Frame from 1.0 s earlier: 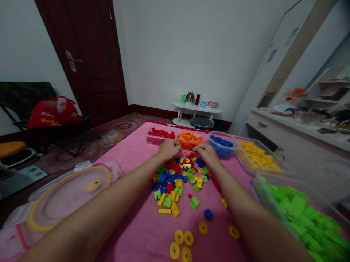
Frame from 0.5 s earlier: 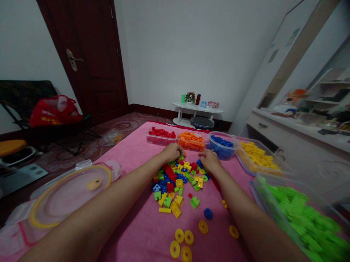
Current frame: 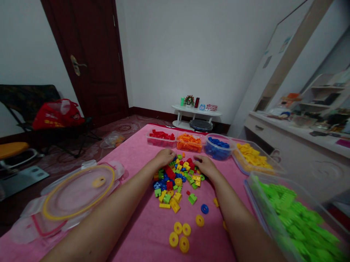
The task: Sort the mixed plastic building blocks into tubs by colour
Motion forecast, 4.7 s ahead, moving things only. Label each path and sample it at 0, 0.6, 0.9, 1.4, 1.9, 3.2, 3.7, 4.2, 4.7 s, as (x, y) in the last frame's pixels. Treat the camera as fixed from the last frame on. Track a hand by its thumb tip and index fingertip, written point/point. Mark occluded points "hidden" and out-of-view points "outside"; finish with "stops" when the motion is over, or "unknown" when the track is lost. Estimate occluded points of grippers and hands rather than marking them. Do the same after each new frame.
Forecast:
long red block: (170, 172) (164, 173) (163, 180) (192, 167) hidden hidden hidden hidden hidden
left hand: (175, 153)/(176, 157) (168, 153)/(170, 154) (165, 156)/(167, 156) (166, 156)/(168, 157) (171, 170)/(171, 163) (189, 149)/(192, 152) (182, 159)/(191, 153) (186, 154)/(191, 151) (180, 151)/(183, 147)
right hand: (194, 161)/(191, 157) (171, 176)/(164, 167) (172, 190)/(173, 187) (198, 163)/(197, 165) (193, 166)/(195, 165) (181, 161)/(186, 157) (187, 161)/(185, 153) (189, 155)/(192, 153) (191, 158)/(194, 156)

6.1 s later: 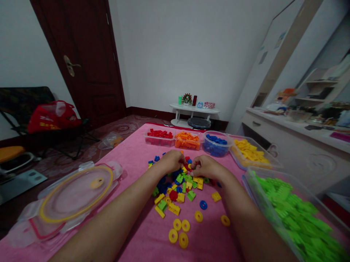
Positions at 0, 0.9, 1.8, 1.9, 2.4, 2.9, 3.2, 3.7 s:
handful of red blocks: hidden hidden hidden hidden (174, 147) (187, 156) (182, 155) (158, 128)
left hand: (181, 166)/(188, 166) (184, 155)/(184, 156) (180, 149)/(181, 151) (180, 148)/(180, 151) (172, 137)/(178, 139) (186, 145)/(189, 142) (180, 148)/(183, 147) (151, 123)/(156, 121)
right hand: (193, 174)/(192, 170) (195, 156)/(194, 155) (188, 162)/(184, 153) (189, 162)/(185, 157) (194, 148)/(191, 149) (191, 146)/(186, 150) (193, 142)/(183, 144) (222, 130)/(203, 134)

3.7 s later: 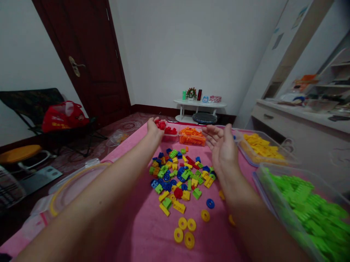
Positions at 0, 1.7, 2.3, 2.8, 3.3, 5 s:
handful of red blocks: hidden hidden (206, 149) (197, 156) (199, 155) (205, 149)
left hand: (153, 119)/(159, 118) (189, 166)/(188, 162) (191, 154)/(188, 154) (198, 143)/(193, 146) (200, 152)/(200, 150) (189, 142)/(196, 145)
right hand: (230, 123)/(208, 128) (229, 173)/(224, 168) (204, 148)/(204, 141) (201, 145)/(195, 145) (202, 144)/(193, 146) (215, 137)/(205, 140)

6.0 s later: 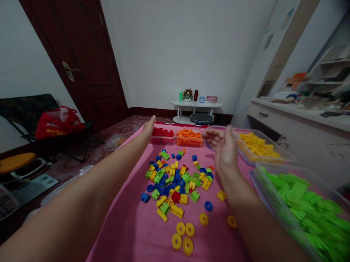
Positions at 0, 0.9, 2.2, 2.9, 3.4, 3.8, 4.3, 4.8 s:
round red block: (176, 196) (176, 196) hidden hidden (161, 121) hidden hidden hidden
right hand: (228, 125)/(208, 133) (193, 169)/(194, 173) (196, 156)/(191, 150) (183, 148)/(183, 140) (198, 136)/(197, 132) (198, 146)/(196, 143) (210, 186)/(210, 178) (205, 187)/(207, 179)

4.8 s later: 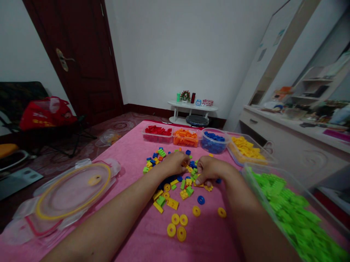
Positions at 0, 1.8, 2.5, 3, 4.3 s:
handful of yellow blocks: hidden (192, 149) (231, 133) hidden hidden
left hand: (187, 170)/(189, 165) (195, 147)/(198, 132) (178, 133)/(180, 132) (182, 140)/(183, 139) (166, 146)/(167, 147)
right hand: (199, 183)/(201, 176) (199, 140)/(192, 141) (247, 128)/(233, 127) unknown

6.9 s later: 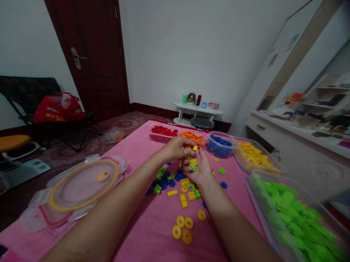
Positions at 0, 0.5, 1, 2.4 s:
left hand: (194, 153)/(197, 149) (186, 157)/(190, 154) (188, 148)/(186, 149) (176, 156)/(178, 156)
right hand: (197, 148)/(189, 152) (193, 145)/(183, 151) (197, 145)/(191, 148) (186, 164)/(181, 161)

